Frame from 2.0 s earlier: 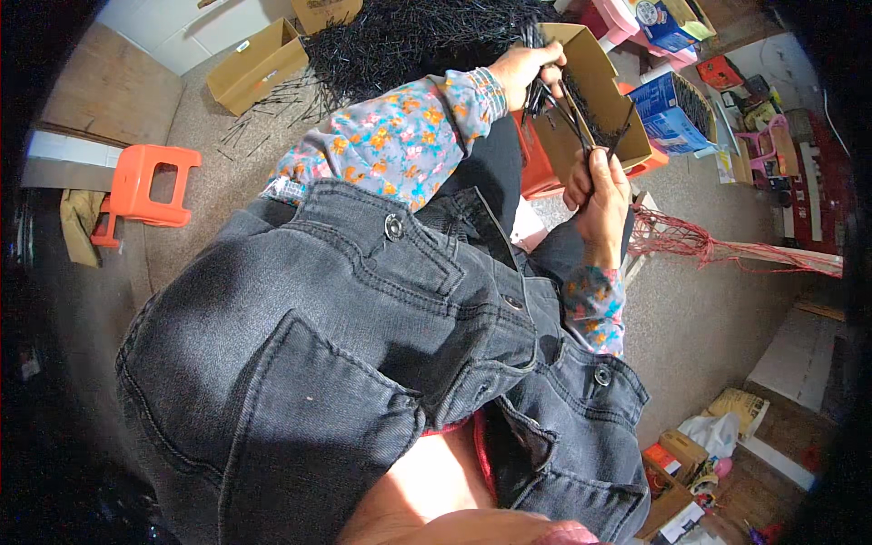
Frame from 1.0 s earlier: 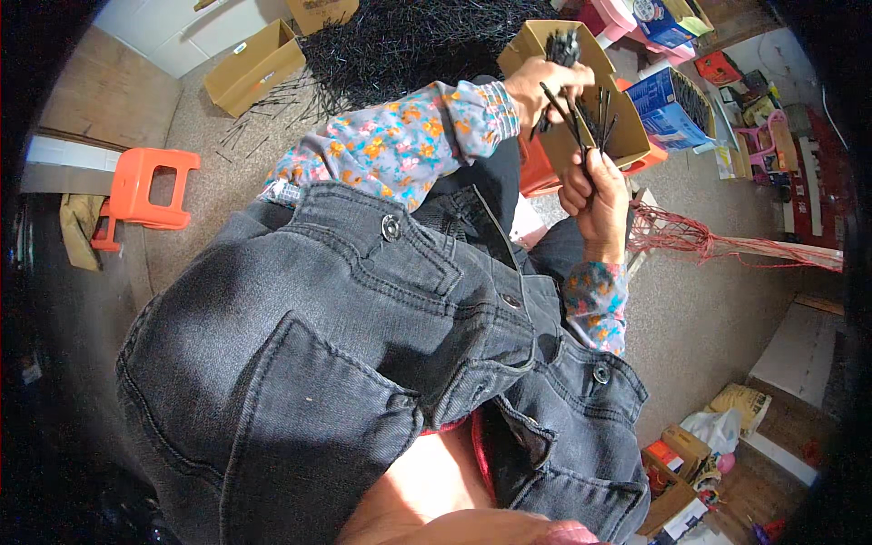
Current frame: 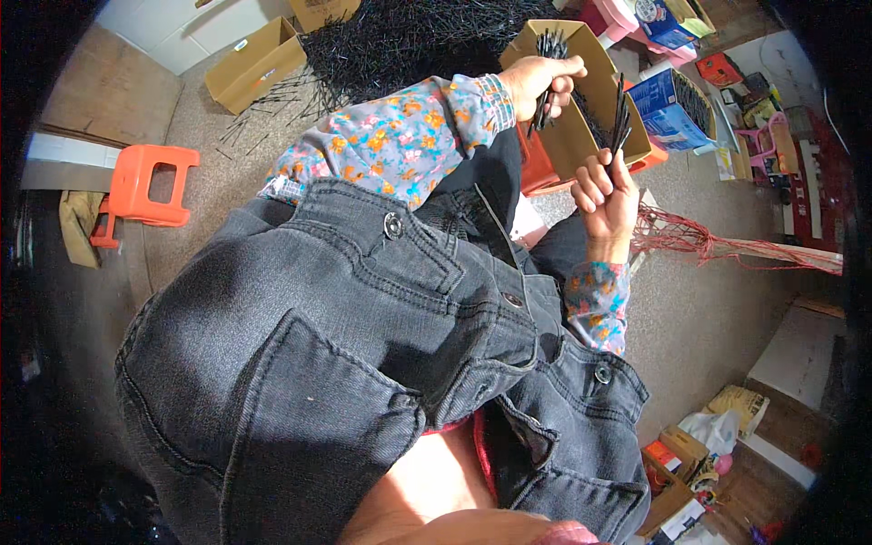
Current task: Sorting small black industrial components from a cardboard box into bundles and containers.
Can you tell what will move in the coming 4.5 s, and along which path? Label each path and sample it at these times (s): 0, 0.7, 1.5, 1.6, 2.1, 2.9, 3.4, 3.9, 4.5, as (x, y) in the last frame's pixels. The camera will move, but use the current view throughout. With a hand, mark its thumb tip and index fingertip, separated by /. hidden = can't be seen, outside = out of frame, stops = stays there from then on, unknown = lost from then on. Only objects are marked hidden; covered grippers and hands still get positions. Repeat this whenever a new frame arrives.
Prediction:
thick bundle of black plastic rods: (545, 79) (546, 131) (549, 144) (545, 139) (527, 95) (520, 104) (516, 92) (522, 91) (524, 76)
small bunch of black plastic rods: (617, 129) (576, 117) hidden hidden hidden hidden hidden hidden hidden
small bunch of black plastic rods: hidden hidden hidden hidden hidden hidden (624, 114) (600, 93) (556, 84)
left hand: (576, 60)/(580, 75) (597, 102)/(583, 152) (586, 149)/(585, 167) (586, 136)/(584, 152) (547, 65)/(554, 77) (546, 87)/(541, 95) (545, 80)/(543, 85) (560, 93)/(559, 89) (561, 65)/(564, 72)
right hand: (624, 151)/(609, 160) (600, 143)/(604, 141) (618, 89)/(568, 76) (630, 89)/(583, 74) (608, 137)/(604, 139) (561, 91)/(564, 95) (646, 110)/(641, 114) (623, 100)/(614, 102) (577, 97)/(570, 99)

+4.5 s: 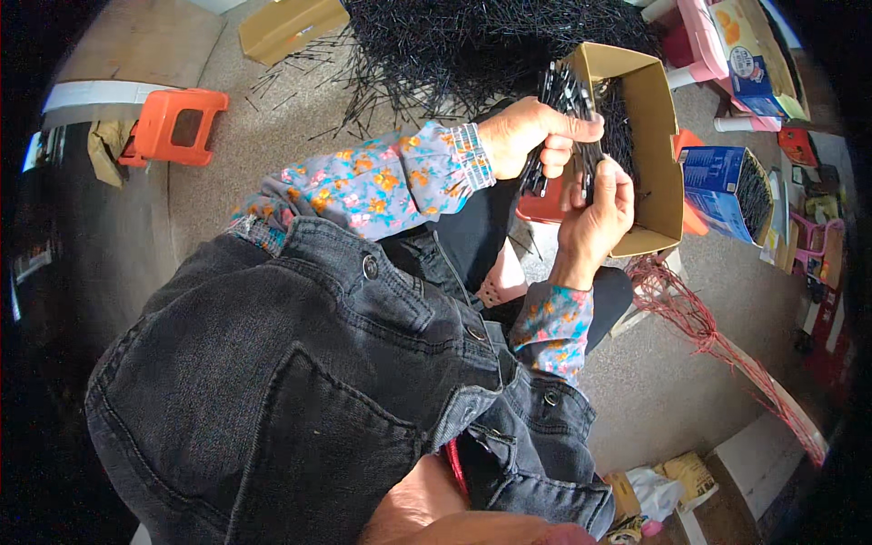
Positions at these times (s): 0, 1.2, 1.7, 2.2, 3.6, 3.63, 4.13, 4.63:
thick bundle of black plastic rods: (552, 125) (541, 116) (546, 118) (522, 95) (534, 104) stops
small bunch of black plastic rods: (590, 143) (584, 154) (572, 157) (568, 122) (580, 128) (582, 129) (588, 143) (660, 202)
left hand: (599, 128)/(605, 132) (586, 100)/(604, 119) (593, 124)/(597, 135) (557, 63)/(574, 80) (562, 66)/(577, 82) (561, 65)/(577, 82) (567, 82)/(581, 89) (561, 72)/(581, 87)
right hand: (610, 165)/(603, 163) (601, 176)/(569, 175) (580, 184)/(548, 187) (606, 203)/(584, 215) (661, 216)/(639, 243) (652, 211)/(629, 236) (595, 185)/(574, 184) (659, 218)/(645, 213)

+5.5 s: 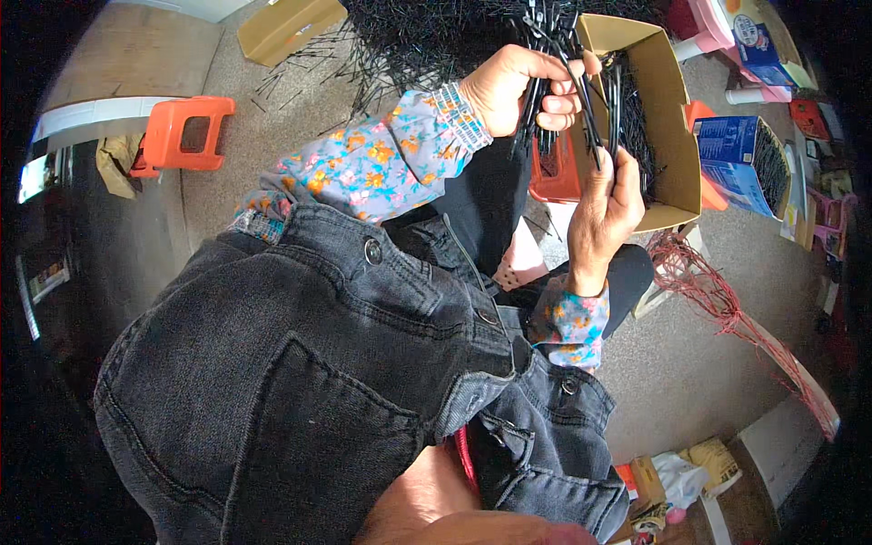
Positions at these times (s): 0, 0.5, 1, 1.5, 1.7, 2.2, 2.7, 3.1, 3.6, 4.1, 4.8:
thick bundle of black plastic rods: (542, 79) (539, 78) (549, 107) (548, 134) (546, 144) (559, 155) (563, 133) (557, 108) (553, 139) (756, 188) (769, 187)
small bunch of black plastic rods: (608, 125) (667, 148) (630, 142) (607, 139) (589, 133) (598, 167) hidden hidden hidden hidden hidden
left hand: (574, 63)/(596, 73) (564, 44)/(584, 62) (598, 92)/(601, 118) (594, 106)/(604, 148) (599, 113)/(599, 167) (600, 166)/(601, 186) (594, 115)/(604, 131) (580, 88)/(593, 103) (579, 143)/(589, 152) (565, 124)/(574, 131) (560, 93)/(559, 110)
right hand: (607, 154)/(606, 147) (659, 183)/(643, 189) (635, 173)/(624, 175) (619, 172)/(615, 172) (618, 172)/(624, 167) (645, 171)/(665, 132) (697, 175)/(658, 123) (626, 134)/(592, 109) (534, 166)/(520, 179) (747, 194)/(740, 211) (773, 185)/(774, 208)

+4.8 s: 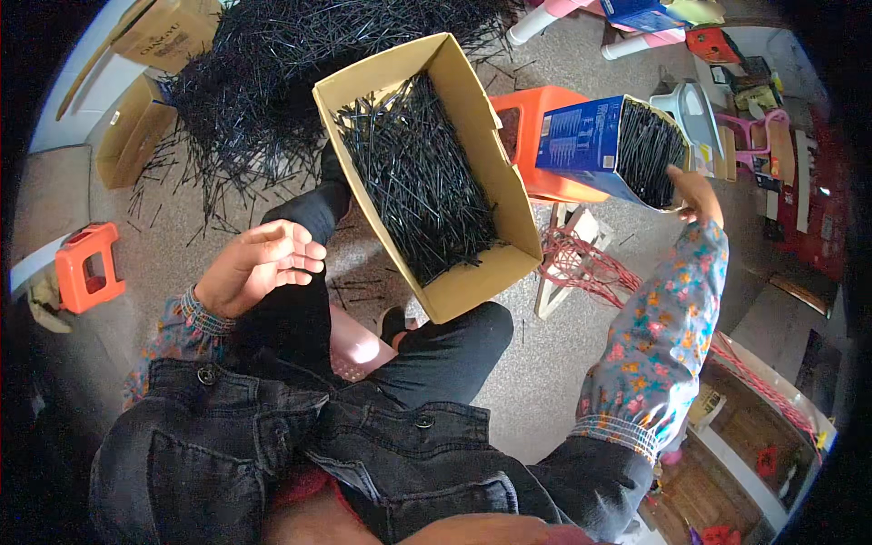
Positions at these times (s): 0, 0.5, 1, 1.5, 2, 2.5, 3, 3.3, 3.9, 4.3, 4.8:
handful of black plastic rods: hidden hidden hidden (474, 161) (492, 187) (357, 297) (323, 299) (309, 283) (341, 302) (355, 307) (364, 318)
left hand: (290, 238)/(307, 243) (302, 230)/(317, 231) (323, 271)/(332, 263) (343, 273)/(352, 271) (352, 261)/(363, 251) (357, 308)/(371, 289) (350, 282)/(372, 307) (339, 303)/(353, 298) (368, 287)/(372, 304) (368, 311)/(377, 322) (379, 371)/(368, 356)
right hand: (672, 164)/(678, 188) (639, 113)/(641, 111) (391, 145)/(435, 133) (474, 160)/(488, 159) (493, 208)/(485, 215) (372, 313)/(355, 317) (332, 335)/(323, 343) (388, 340)/(385, 333) (329, 344)/(317, 331) (425, 345)/(393, 328) (436, 336)/(417, 310)

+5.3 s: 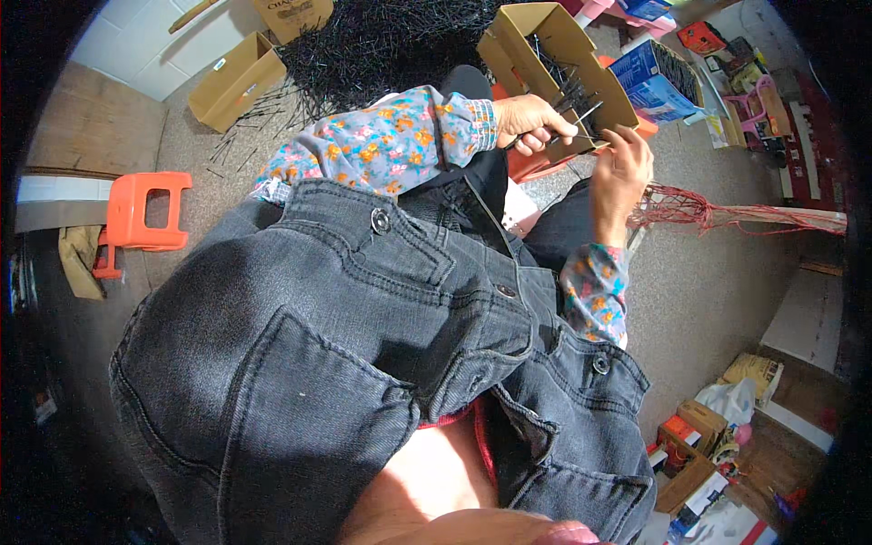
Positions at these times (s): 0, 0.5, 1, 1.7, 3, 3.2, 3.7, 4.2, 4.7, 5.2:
handful of black plastic rods: (561, 116) (544, 105) (559, 134) (564, 137) (582, 130) (576, 127) (596, 157) (586, 180) (595, 152) (575, 148)
left hand: (576, 130)/(565, 143) (572, 117)/(572, 134) (581, 139)/(569, 156) (577, 157)/(559, 174) (579, 134)/(581, 144) (578, 129)/(585, 144) (581, 145)/(583, 154) (561, 165)/(568, 160) (572, 84)/(588, 103) (553, 73)/(576, 86)
right hand: (610, 142)/(618, 128) (586, 148)/(586, 136) (612, 136)/(604, 135) (604, 133)/(596, 145) (624, 143)/(611, 149) (647, 157)/(631, 158) (641, 144)/(611, 148) (575, 164)/(566, 179) (588, 151)/(583, 160) (556, 141)/(558, 156)

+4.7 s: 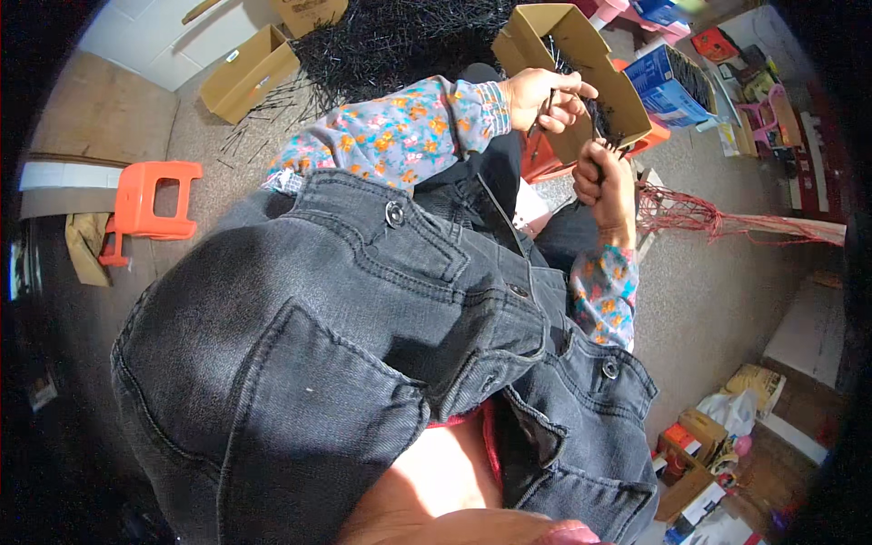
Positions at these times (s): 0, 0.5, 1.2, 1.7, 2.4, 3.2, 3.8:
handful of black plastic rods: (601, 147) (580, 144) (585, 138) (595, 140) (602, 152) (591, 137) (595, 155)
left hand: (577, 78)/(594, 99) (558, 68)/(582, 82) (577, 90)/(593, 84) (588, 96)/(600, 109) (571, 98)/(591, 77) (587, 99)/(572, 120) (573, 96)/(571, 108)
right hand: (594, 146)/(588, 155) (561, 136)/(562, 152) (568, 134)/(566, 147) (586, 134)/(580, 147) (597, 136)/(590, 148) (583, 149)/(588, 135) (592, 156)/(598, 143)

